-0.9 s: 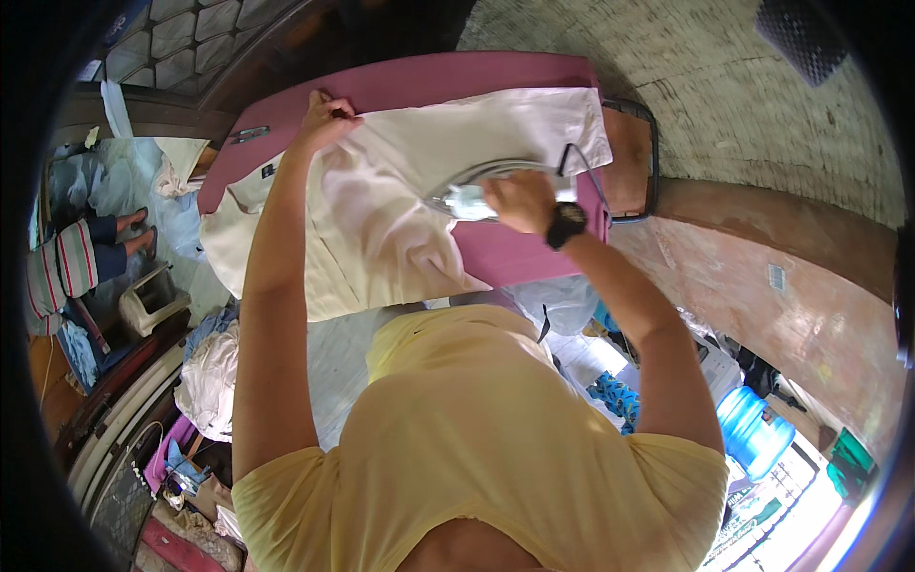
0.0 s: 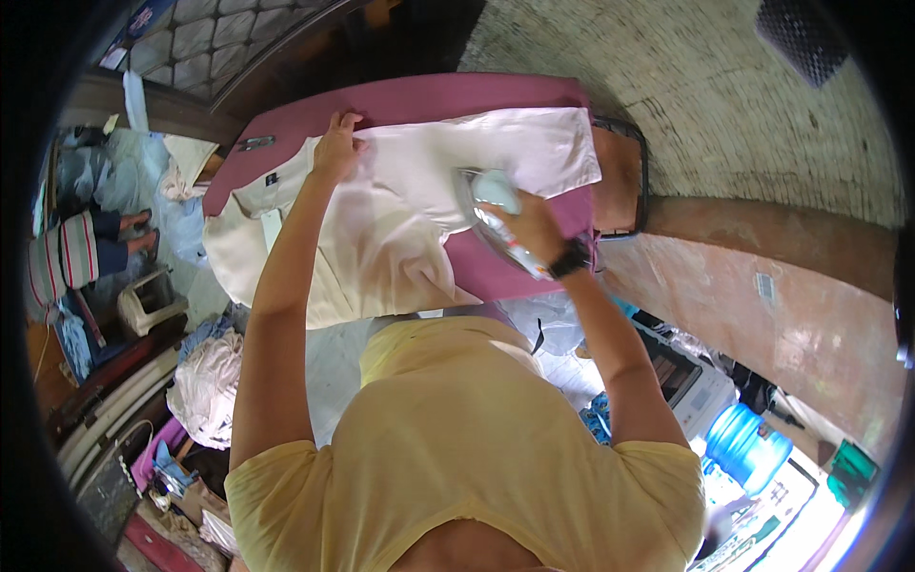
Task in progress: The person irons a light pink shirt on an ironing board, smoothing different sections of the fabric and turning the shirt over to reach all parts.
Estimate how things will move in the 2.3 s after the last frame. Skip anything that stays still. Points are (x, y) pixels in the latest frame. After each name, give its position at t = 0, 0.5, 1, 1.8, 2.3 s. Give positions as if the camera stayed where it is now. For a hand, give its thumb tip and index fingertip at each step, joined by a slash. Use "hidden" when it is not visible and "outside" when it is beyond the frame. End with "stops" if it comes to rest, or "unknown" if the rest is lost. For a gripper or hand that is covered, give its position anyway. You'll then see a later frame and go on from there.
light pink shirt: (375, 222) (366, 245) (346, 274) (183, 488) (169, 479)
white clothes iron: (499, 222) (633, 187) (623, 200) (592, 267) (592, 267)
left hand: (360, 137)/(358, 119) (363, 193)/(356, 197) (282, 240)/(274, 220) unknown
right hand: (488, 207)/(499, 199) (639, 155)/(654, 168) (627, 141)/(656, 144) (281, 359)/(289, 351) (417, 333)/(400, 308)

